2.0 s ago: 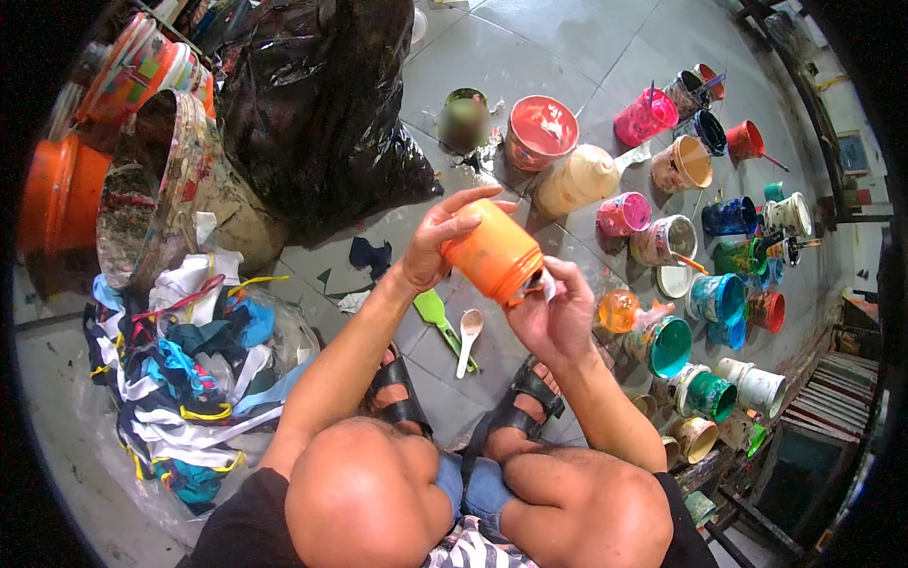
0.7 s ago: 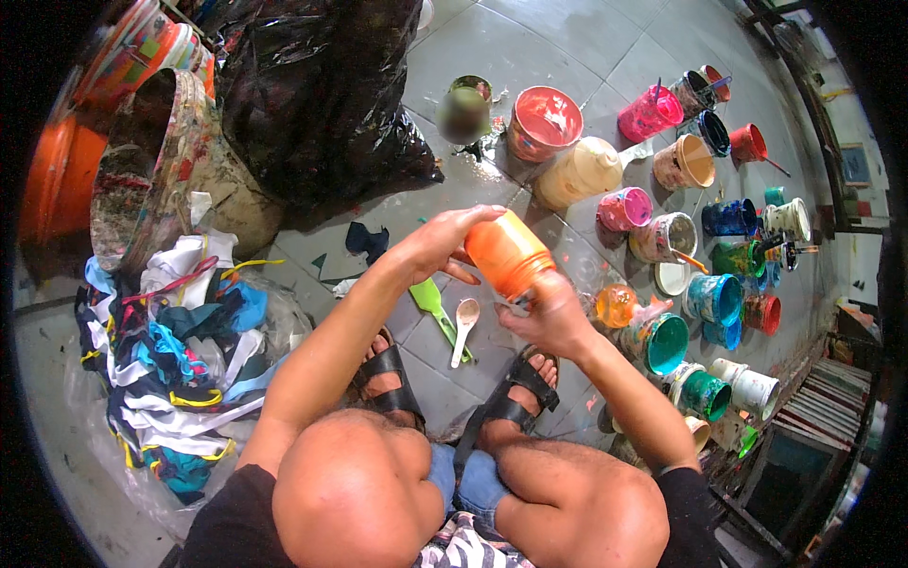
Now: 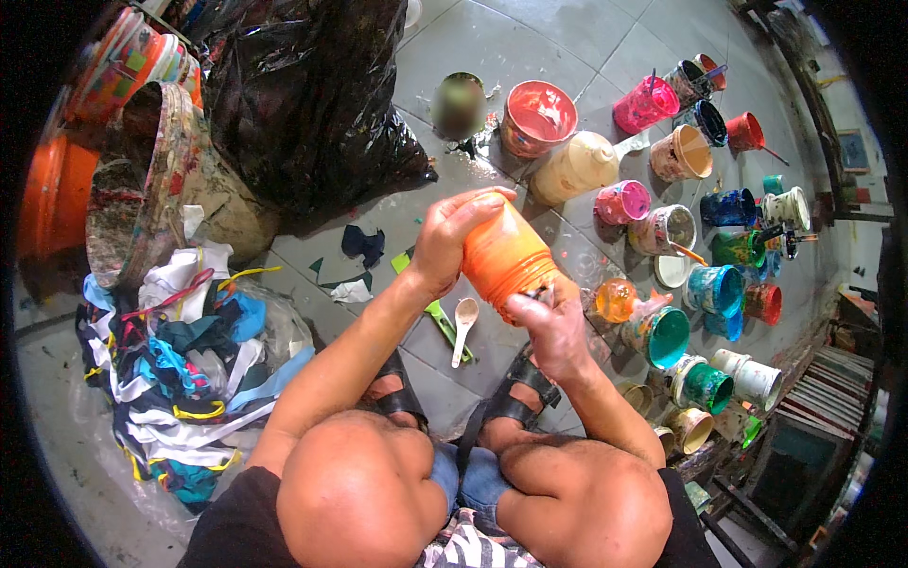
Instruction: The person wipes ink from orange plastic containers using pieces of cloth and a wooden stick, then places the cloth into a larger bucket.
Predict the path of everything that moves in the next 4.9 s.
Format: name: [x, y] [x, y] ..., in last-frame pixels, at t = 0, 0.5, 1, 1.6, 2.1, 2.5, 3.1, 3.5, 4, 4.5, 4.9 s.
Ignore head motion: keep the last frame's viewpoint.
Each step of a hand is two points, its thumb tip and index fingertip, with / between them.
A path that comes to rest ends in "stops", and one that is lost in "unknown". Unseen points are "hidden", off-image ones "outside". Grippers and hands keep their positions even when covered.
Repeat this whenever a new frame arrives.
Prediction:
orange plastic jar: [506, 257] [487, 285] [470, 279] [493, 263] [497, 262] [489, 283] [471, 278] [483, 284] [456, 239] [464, 247] [454, 234]
orange-stained rag bundle: [536, 298] [514, 302] [495, 306] hidden hidden hidden hidden hidden [499, 310] [589, 273] [723, 185]
left hand: [490, 205]/[510, 202] [496, 237]/[498, 250] [480, 235]/[501, 267] [480, 225]/[491, 227] [487, 217]/[507, 223] [500, 237]/[507, 242] [487, 237]/[485, 244] [492, 246]/[496, 255] [453, 199]/[459, 211] [461, 205]/[460, 220] [455, 197]/[476, 216]
right hand: [502, 294]/[502, 275] [491, 356]/[483, 324] [501, 332]/[500, 304] [498, 310]/[495, 298] [492, 289]/[487, 285] [494, 328]/[483, 321] [466, 309]/[449, 282] [494, 329]/[478, 318] [521, 330]/[508, 299] [631, 299]/[601, 238] [790, 233]/[769, 144]

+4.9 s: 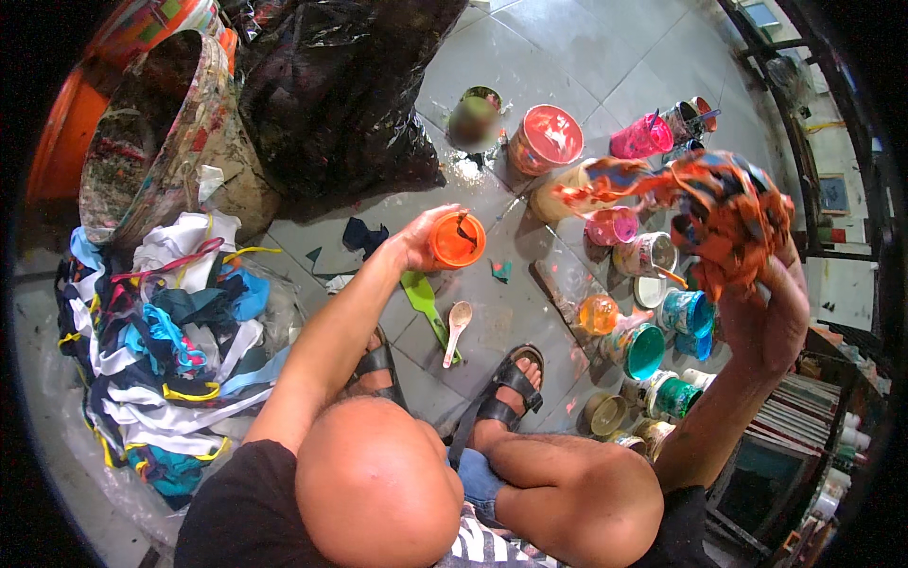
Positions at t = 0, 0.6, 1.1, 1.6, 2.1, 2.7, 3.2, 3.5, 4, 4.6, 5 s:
orange plastic jar: [455, 239] [473, 273] [486, 248] stops
orange-stained rag bundle: [717, 216] outside hidden outside hidden hidden hidden hidden hidden hidden hidden
navy cloth scrap: [365, 237] [365, 237] [365, 237] [365, 237] [365, 237] [381, 243] [393, 248] [405, 254] [402, 267] [411, 266] [410, 264]
black plastic trash bag: [343, 97] [343, 97] [343, 97] [319, 52] [308, 68] [362, 85] stops
left hand: [457, 204]/[475, 225] [490, 230]/[472, 226] [335, 30]/[309, 13] [299, 79]/[288, 78] [250, 61]/[236, 68] [457, 74]/[429, 44] [383, 264]/[374, 247] [403, 244]/[406, 249] [197, 286]/[138, 275] [50, 357]/[47, 350] unknown

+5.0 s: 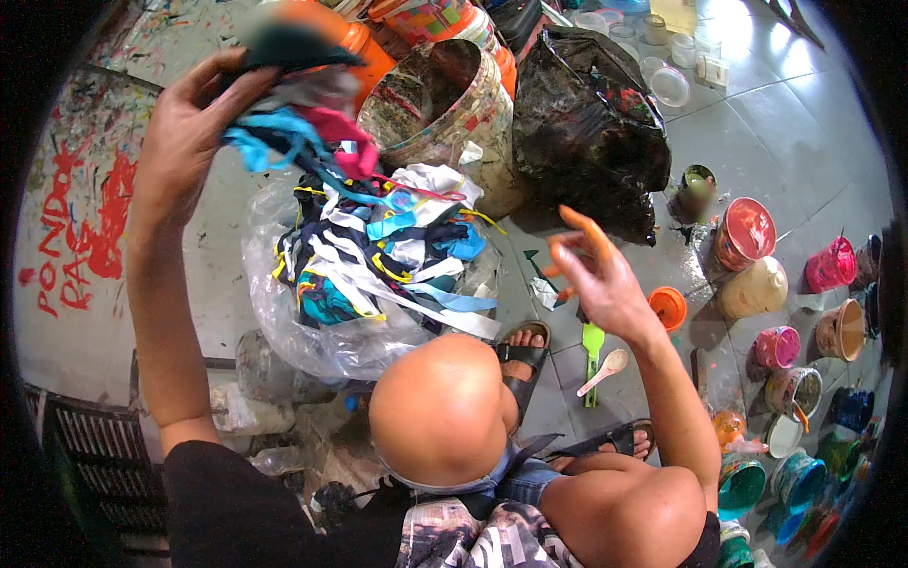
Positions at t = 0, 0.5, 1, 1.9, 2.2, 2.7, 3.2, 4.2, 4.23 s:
orange plastic jar: [667, 308] [667, 308] [667, 308] [665, 313] [665, 325] [661, 324] [663, 332] [650, 327] [650, 327]
teal, blue and pink cloth bundle: [298, 99] [668, 256] [582, 354] [651, 371] stops
spray bottle of orange liquid: [728, 429] [728, 429] [728, 429] [728, 429] [731, 429] [712, 424] [646, 416] [637, 414] [636, 415]
left hand: [262, 77]/[270, 64] [622, 253]/[679, 196] [619, 249]/[630, 215] [654, 344]/[668, 290] [657, 349]/[675, 300] [651, 353]/[665, 293] [651, 351]/[666, 305] [644, 352]/[653, 296] [645, 354]/[653, 296]
right hand: [556, 256]/[566, 213] [716, 220]/[668, 201] [566, 363]/[572, 355] [700, 439]/[733, 468] [742, 419]/[767, 433] [726, 398]/[741, 379] [654, 368]/[661, 367] [648, 358]/[653, 355] [647, 358]/[652, 352]

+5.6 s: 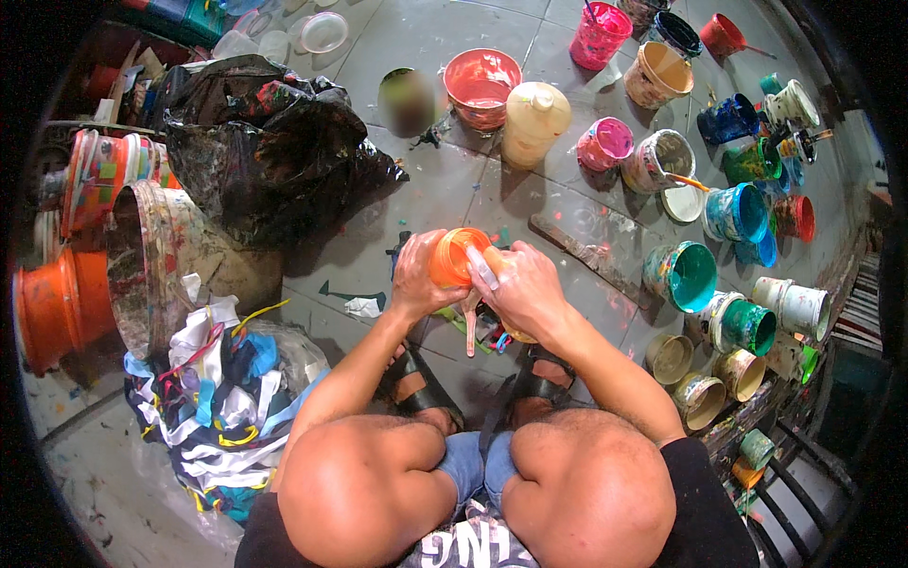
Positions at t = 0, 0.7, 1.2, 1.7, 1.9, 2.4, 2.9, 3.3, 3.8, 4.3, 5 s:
orange plastic jar: [460, 257] [450, 250] [447, 253] [436, 240] [435, 230] [450, 217] [450, 217] [450, 217] [450, 217] [450, 217] [455, 232]
teal, blue and pink cloth bundle: [492, 332] [492, 332] [492, 332] [492, 332] [492, 332] [492, 332] [465, 317] [469, 266] [492, 291] [500, 284] [417, 226]
spray bottle of orange liquid: [511, 310] [516, 339] [512, 339] [584, 250] [611, 218] [621, 231] stops
navy cloth scrap: [399, 257] [399, 257] [399, 257] [399, 257] [399, 257] [399, 257] [393, 268] [371, 266] [379, 265] [368, 279] [368, 279]
left hand: [467, 286]/[443, 232] [463, 264]/[431, 229] [468, 270]/[429, 230] [456, 262]/[415, 221] [454, 251]/[414, 213] [444, 253]/[404, 208] [400, 282]/[394, 267] [384, 269]/[368, 247] [405, 262]/[387, 235] [467, 259]/[411, 208] [477, 266]/[454, 199]
right hand: [476, 271]/[478, 258] [474, 285]/[480, 284] [472, 293]/[462, 276] [588, 217]/[594, 196] [628, 192]/[645, 175] [568, 307]/[610, 281] [520, 312]/[508, 297] [515, 253]/[498, 224] [526, 301]/[521, 274] [537, 284]/[537, 264] [472, 277]/[472, 243]

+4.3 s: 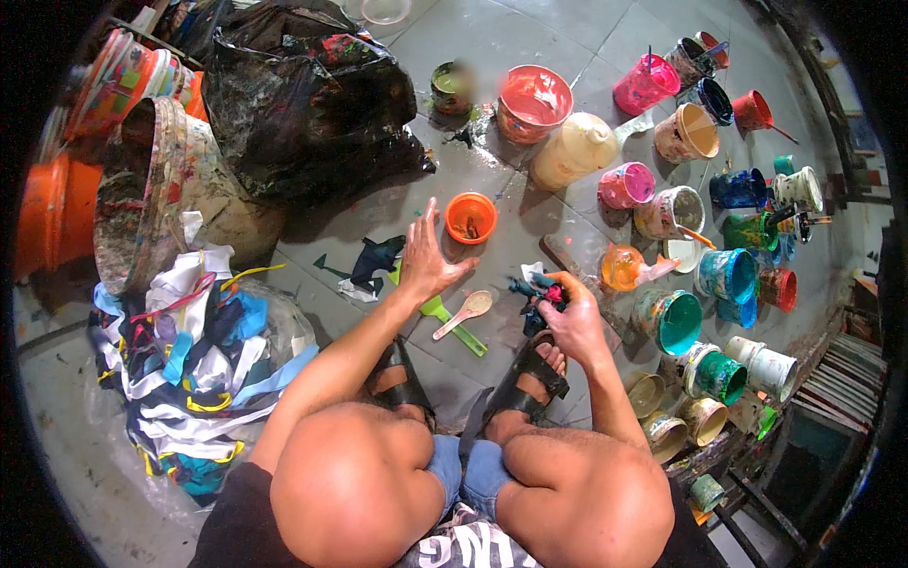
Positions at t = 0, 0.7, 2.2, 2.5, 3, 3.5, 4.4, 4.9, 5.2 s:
orange plastic jar: [471, 219] [476, 235] [408, 237] [412, 244] [450, 247] [459, 252] [472, 252] [484, 248] [487, 236]
teal, blue and pink cloth bundle: [538, 294] [508, 228] [410, 235] [417, 259] hidden hidden hidden [507, 289] [508, 289]
left hand: [474, 263]/[431, 201] [490, 272]/[485, 202] [388, 204]/[425, 212] [396, 206]/[428, 227] [437, 208]/[446, 217] [456, 216]/[463, 211] [466, 201]/[477, 200] [481, 203]/[487, 202] [480, 209]/[494, 179]
right hand: [541, 301]/[543, 283] [489, 282]/[497, 249] [474, 191]/[472, 184] [452, 286]/[431, 261] [426, 294]/[432, 259] [437, 285]/[431, 252] [463, 299]/[463, 277] [479, 286]/[472, 264] [533, 249]/[492, 220]

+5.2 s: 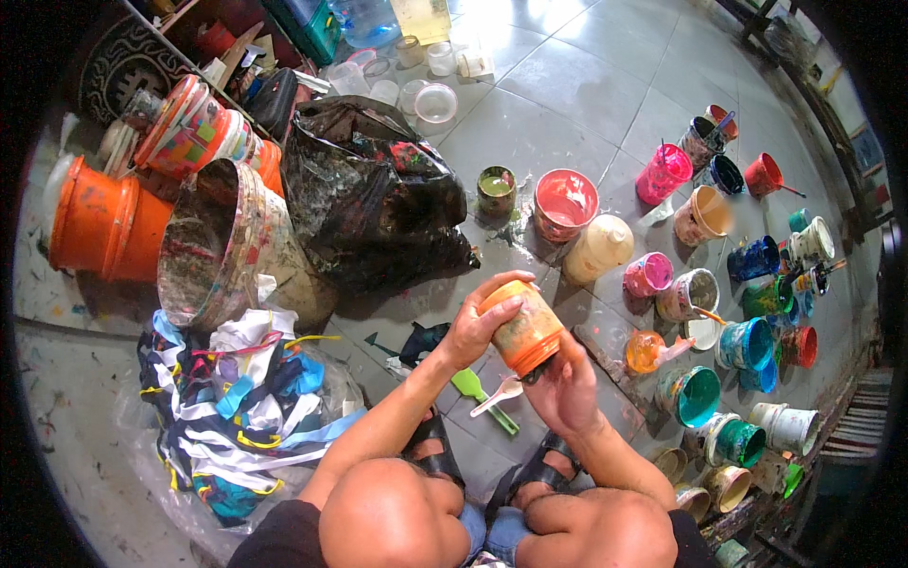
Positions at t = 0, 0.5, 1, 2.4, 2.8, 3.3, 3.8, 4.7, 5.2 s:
orange plastic jar: [522, 327] [523, 351] [524, 330] [537, 344] [540, 338] [546, 336] [530, 339] [508, 357] [509, 354]
teal, blue and pink cloth bundle: [538, 371] [541, 372] [545, 373] [558, 373] [536, 381] [563, 365] [543, 372] [528, 359] [527, 361]
left hand: [517, 304]/[529, 278] [533, 309]/[538, 307] [513, 303]/[524, 271] [519, 302]/[533, 298] [537, 304]/[544, 303] [536, 303]/[542, 300] [529, 302]/[542, 306] [509, 315]/[531, 347] [508, 312]/[525, 335]
right hand: [560, 338]/[527, 313] [500, 406]/[500, 373] [529, 347]/[522, 311] [531, 354]/[528, 333] [498, 379]/[517, 352] [528, 352]/[528, 334] [537, 376]/[529, 357] [548, 413]/[531, 388] [551, 388]/[555, 358]

